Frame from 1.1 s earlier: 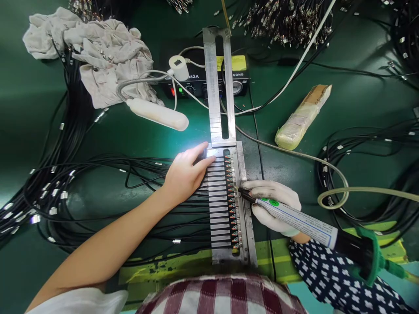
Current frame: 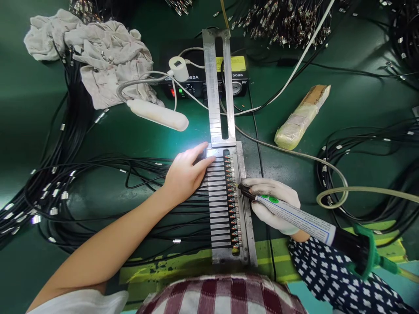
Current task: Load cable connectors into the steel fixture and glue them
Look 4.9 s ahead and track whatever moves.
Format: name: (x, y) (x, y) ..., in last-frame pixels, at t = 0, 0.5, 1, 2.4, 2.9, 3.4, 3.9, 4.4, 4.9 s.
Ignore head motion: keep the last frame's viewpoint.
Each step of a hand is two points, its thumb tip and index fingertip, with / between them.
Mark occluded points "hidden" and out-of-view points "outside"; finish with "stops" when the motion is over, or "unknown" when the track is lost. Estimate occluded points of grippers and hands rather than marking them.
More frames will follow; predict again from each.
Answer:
glue syringe with green cap: (316, 228) (319, 236) (320, 237) (321, 246) (323, 247) (321, 244) (330, 261) (324, 257) (327, 258)
right hand: (245, 202)/(245, 195) (246, 208)/(245, 200) (247, 209)/(245, 202) (247, 216)/(246, 207) (248, 217)/(247, 210) (247, 216)/(245, 208) (250, 226)/(249, 214) stops

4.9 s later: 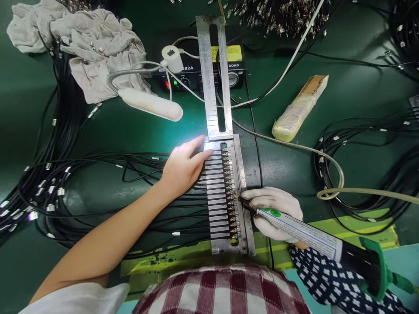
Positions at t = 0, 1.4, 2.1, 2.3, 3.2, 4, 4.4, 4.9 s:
glue syringe with green cap: (322, 242) (322, 250) (325, 251) (324, 250) (327, 263) (329, 262) stops
right hand: (247, 217)/(245, 207) (247, 222)/(246, 211) (248, 224)/(246, 213) (248, 223)/(246, 213) (249, 230)/(246, 220) stops

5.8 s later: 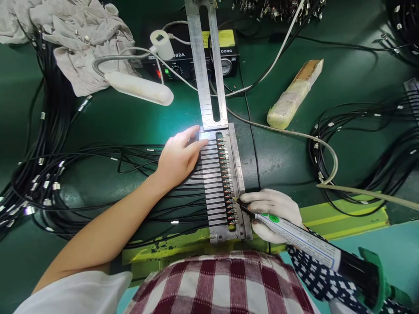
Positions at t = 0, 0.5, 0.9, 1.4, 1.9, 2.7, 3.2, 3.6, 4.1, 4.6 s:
glue syringe with green cap: (321, 250) (322, 249) (323, 249) (322, 247) (336, 264) (324, 257) (327, 258) (327, 258) (325, 255) (335, 273)
right hand: (246, 221)/(243, 212) (245, 221)/(244, 212) (246, 222)/(244, 213) (245, 220)/(243, 210) (253, 228)/(250, 219) (248, 228)/(244, 218) (248, 229)/(245, 220) (248, 230)/(246, 219) (248, 225)/(245, 217) (251, 235)/(248, 225)

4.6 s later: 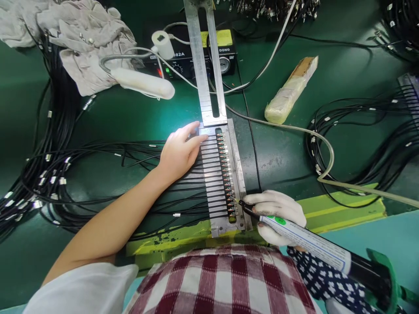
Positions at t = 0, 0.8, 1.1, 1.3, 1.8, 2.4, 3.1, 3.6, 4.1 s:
glue syringe with green cap: (329, 252) (321, 252) (322, 254) (322, 253) (320, 252) (323, 264) stops
right hand: (250, 223)/(247, 212) (247, 223)/(245, 214) (247, 225)/(245, 216) (247, 225)/(246, 216) (246, 222)/(244, 213) (247, 231)/(246, 221) (249, 233)/(246, 223) (248, 232)/(246, 221) (249, 230)/(247, 220)

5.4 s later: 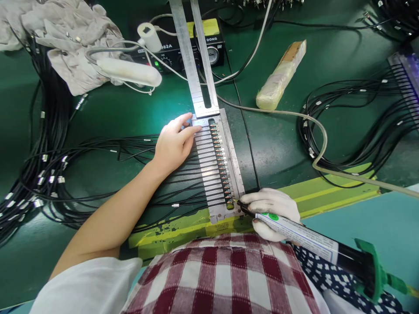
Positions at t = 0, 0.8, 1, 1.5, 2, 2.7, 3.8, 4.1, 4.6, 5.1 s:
glue syringe with green cap: (319, 245) (325, 251) (325, 260) (319, 254) (322, 257) (319, 252) (414, 140) outside (369, 148) hidden
tape-wrapped cardboard sleeve: (281, 76) (281, 76) (281, 76) (281, 76) (281, 76) (281, 76) (293, 79) (294, 86) (233, 163) (261, 153)
left hand: (188, 133)/(195, 128) (188, 133)/(195, 128) (187, 133)/(195, 129) (188, 133)/(195, 128) (187, 134)/(195, 128) (187, 133)/(195, 128) (281, 103)/(273, 78) (256, 118)/(276, 80) (193, 184)/(211, 168) (232, 195)/(232, 153)
right hand: (246, 220)/(243, 212) (249, 222)/(246, 213) (249, 227)/(246, 218) (247, 224)/(244, 217) (249, 226)/(244, 219) (247, 224)/(245, 216) outside/(388, 117) outside/(418, 119) (340, 141)/(299, 135) unknown

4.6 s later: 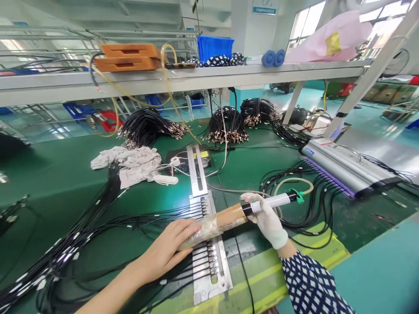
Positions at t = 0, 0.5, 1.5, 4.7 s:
glue syringe with green cap: (270, 202) hidden hidden (230, 149)
tape-wrapped cardboard sleeve: (213, 226) (227, 215) hidden (234, 170)
slotted steel fixture with hinged lid: (207, 235) (207, 235) (202, 218) hidden
bundle of black cables with connectors: (115, 255) (115, 255) (125, 258) hidden
left hand: (182, 247)/(195, 227) (210, 250)/(209, 216) (182, 217)/(178, 204) (212, 206)/(211, 206)

